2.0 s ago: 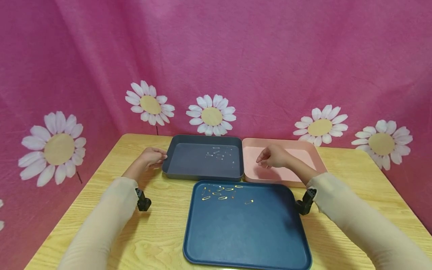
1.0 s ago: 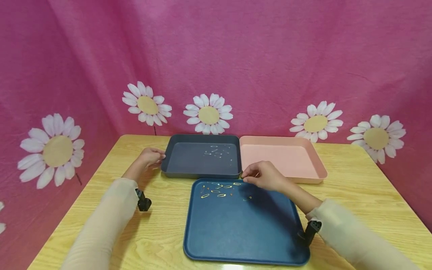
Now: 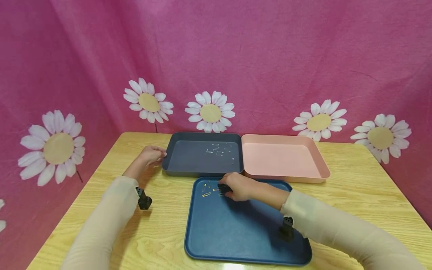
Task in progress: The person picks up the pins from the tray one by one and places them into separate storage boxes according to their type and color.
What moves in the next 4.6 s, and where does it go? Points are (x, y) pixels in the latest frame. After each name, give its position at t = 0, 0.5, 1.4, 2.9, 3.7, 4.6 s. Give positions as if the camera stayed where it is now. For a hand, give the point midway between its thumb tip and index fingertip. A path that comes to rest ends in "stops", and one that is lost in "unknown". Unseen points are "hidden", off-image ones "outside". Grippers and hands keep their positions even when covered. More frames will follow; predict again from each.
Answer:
silver safety pin: hidden hidden hidden (253, 194) (238, 169) (227, 154)
right hand: (225, 187) (239, 190) (263, 192) (257, 192) (242, 167) (231, 151)

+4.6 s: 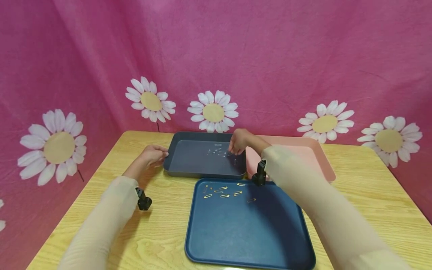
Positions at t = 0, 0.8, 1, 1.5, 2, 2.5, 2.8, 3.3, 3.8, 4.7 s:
dark gray storage tray: (206, 154) (206, 154) (206, 154) (206, 154) (206, 154) (204, 154) (199, 154) (194, 155) stops
pink storage tray: (292, 157) (292, 157) (292, 157) (292, 157) (292, 157) (288, 159) (281, 159) (276, 159) stops
left hand: (173, 152) (173, 152) (172, 152) (173, 149) (181, 152) (204, 170) (213, 185) (213, 192) (212, 197) (215, 199)
right hand: (234, 152) (246, 146) (262, 149) (310, 147) (328, 160) (323, 163) (317, 162) (314, 161) stops

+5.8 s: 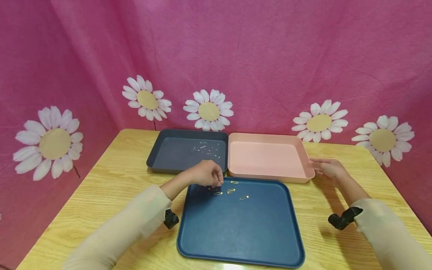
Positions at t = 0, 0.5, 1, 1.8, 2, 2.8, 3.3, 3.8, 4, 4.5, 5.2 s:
gold safety pin: (220, 183) (239, 172) (251, 158) (249, 146) (250, 148) (249, 153) stops
gold safety pin: (231, 191) (231, 191) (231, 191) (231, 191) (231, 191) (231, 191) (231, 191) (234, 196) (236, 199) (235, 205) (239, 206)
left hand: (222, 182) (239, 170) (251, 157) (255, 142) (252, 140) (241, 163) (230, 189) (232, 194) (233, 197) (234, 197) (238, 202)

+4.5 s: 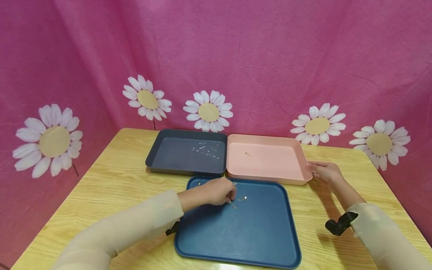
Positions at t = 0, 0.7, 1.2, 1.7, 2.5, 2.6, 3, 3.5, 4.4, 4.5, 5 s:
gold safety pin: (234, 205) (238, 207) (243, 190) (235, 169) (245, 146) stops
left hand: (232, 198) (236, 202) (241, 186) (237, 166) (247, 143) (246, 142) (244, 145) (243, 155) (244, 196) (244, 197) (245, 204)

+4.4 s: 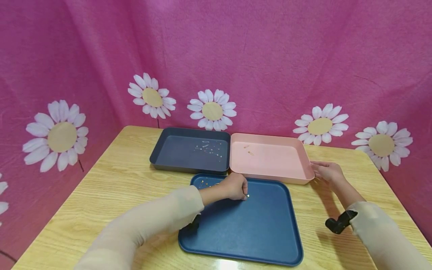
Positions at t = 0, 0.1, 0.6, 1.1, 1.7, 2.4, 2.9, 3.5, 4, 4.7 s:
gold safety pin: (246, 197) (246, 197) (248, 204) (253, 208) (254, 189) (254, 164) (258, 149) stops
left hand: (247, 194) (247, 195) (248, 202) (252, 203) (252, 187) (254, 164) (260, 149) (263, 144) (250, 153) (229, 182)

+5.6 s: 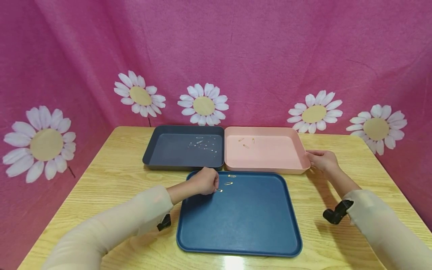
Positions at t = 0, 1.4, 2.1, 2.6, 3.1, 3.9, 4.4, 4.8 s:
gold safety pin: (219, 191) (233, 180) (247, 162) (258, 142) stops
left hand: (218, 188) (231, 178) (249, 160) (256, 142) (256, 138) (255, 154) (238, 174) (229, 182)

